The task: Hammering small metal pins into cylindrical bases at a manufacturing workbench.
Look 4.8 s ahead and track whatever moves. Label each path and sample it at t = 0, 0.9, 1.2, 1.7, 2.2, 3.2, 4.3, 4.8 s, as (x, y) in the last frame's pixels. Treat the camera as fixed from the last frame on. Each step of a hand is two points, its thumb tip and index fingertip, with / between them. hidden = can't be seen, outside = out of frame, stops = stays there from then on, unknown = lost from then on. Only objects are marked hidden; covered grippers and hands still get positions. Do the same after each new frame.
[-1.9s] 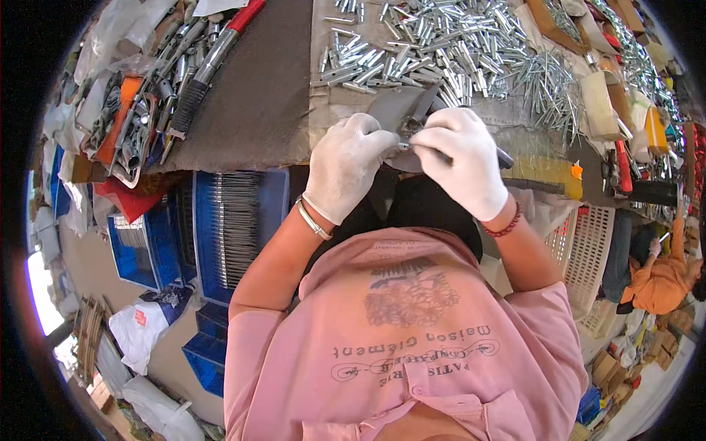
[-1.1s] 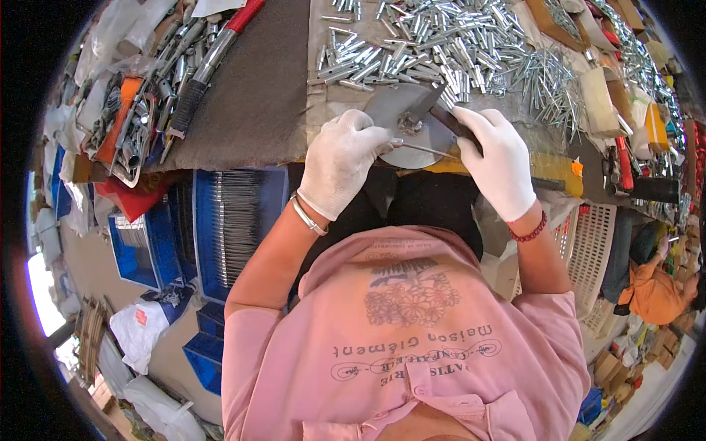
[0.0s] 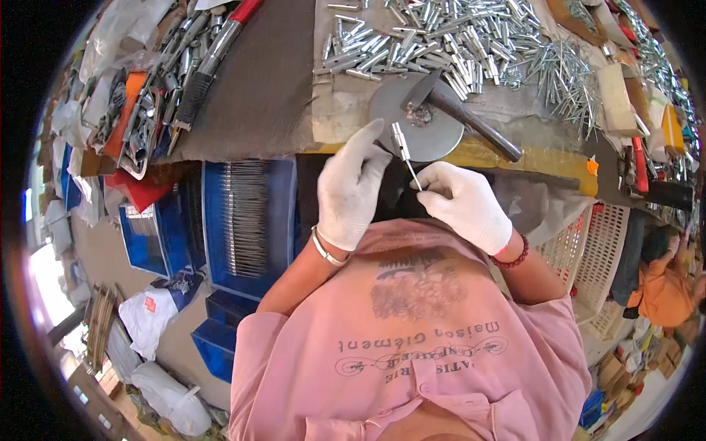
metal cylinder with fitted rod: (405, 155) (241, 201) (235, 196) hidden hidden hidden hidden hidden
silver cylindrical base: hidden hidden hidden hidden hidden (315, 92) (395, 134) (396, 135)
thin metal pin: hidden hidden hidden hidden hidden (561, 111) (422, 138) (417, 137)
small bunch of silver cylinders: hidden hidden hidden (350, 56) (366, 49) (334, 98) stops
left hand: (380, 157)/(379, 124) (248, 197)/(238, 198) (239, 195)/(231, 198) (260, 104)/(247, 84) (357, 90)/(372, 65) (311, 107)/(310, 79) (388, 145)/(389, 132) (388, 143)/(389, 133)
right hand: (421, 199)/(420, 187) (470, 140)/(454, 120) (472, 142)/(457, 124) (448, 156)/(433, 140) (488, 174)/(474, 155) (569, 121)/(573, 121) (445, 139)/(445, 141) (440, 144)/(436, 141)

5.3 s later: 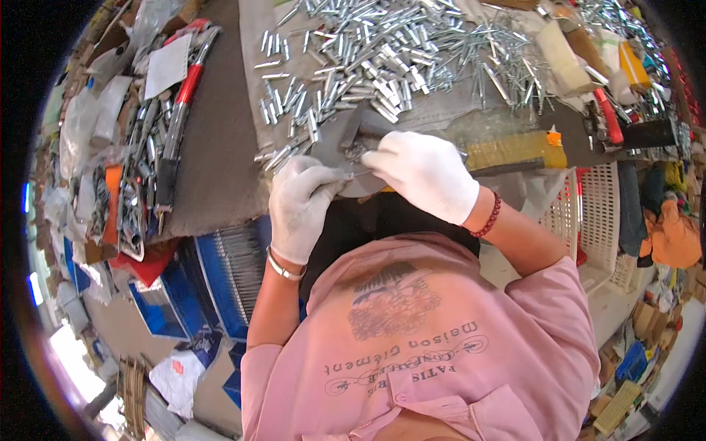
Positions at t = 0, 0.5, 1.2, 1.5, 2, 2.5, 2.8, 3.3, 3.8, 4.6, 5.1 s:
dark-handled hammer: (377, 130) (377, 130) (377, 130) (377, 130) (395, 146) (380, 129) (392, 132) stops
silver cylindrical base: (343, 176) (345, 179) (344, 174) (343, 173) (347, 175) (346, 180) (350, 178) (335, 177) (236, 267) hidden hidden
thin metal pin: (362, 172) (378, 170) (354, 172) (363, 170) (379, 165) (379, 173) (372, 195) (354, 205) hidden hidden hidden
left hand: (338, 185)/(338, 178) (340, 186)/(339, 179) (343, 178)/(339, 174) (343, 176)/(340, 172) (344, 179)/(338, 173) (344, 186)/(339, 178) (336, 184)/(333, 171) (341, 203)/(320, 173) (241, 255)/(233, 254) (233, 190)/(224, 181) (307, 125)/(289, 97)
right hand: (390, 165)/(382, 159) (456, 91)/(462, 93) (369, 168)/(367, 166) (372, 170)/(366, 161) (421, 173)/(398, 151) (405, 158)/(392, 140) (392, 206)/(391, 196) (375, 229)/(363, 210) (403, 159)/(387, 141) (393, 182)/(376, 173) (478, 115)/(479, 105)

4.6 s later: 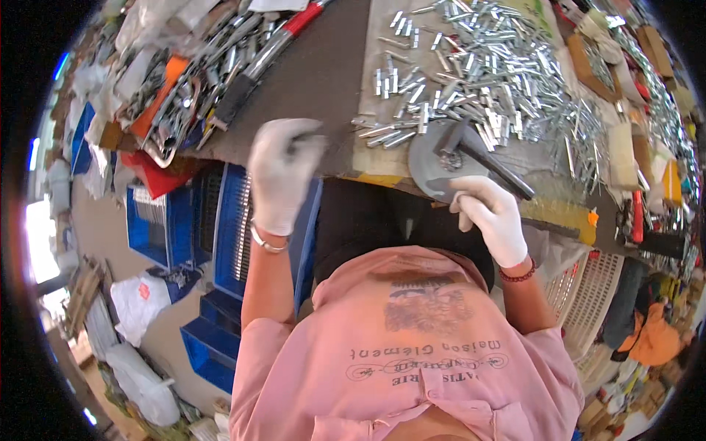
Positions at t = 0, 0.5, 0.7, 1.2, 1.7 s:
silver cylindrical base: hidden (391, 106) (433, 148) (427, 173) (421, 175)
thin metal pin: hidden hidden (560, 140) (568, 127) (449, 183)
left hand: (309, 142)/(306, 129) (409, 116)/(401, 83) (430, 147)/(432, 129) (419, 177)/(427, 167) (416, 180)/(418, 173)
right hand: (463, 200)/(450, 187) (545, 173)/(547, 165) (555, 150)/(561, 140) (557, 153)/(559, 141) (464, 189)/(461, 185)

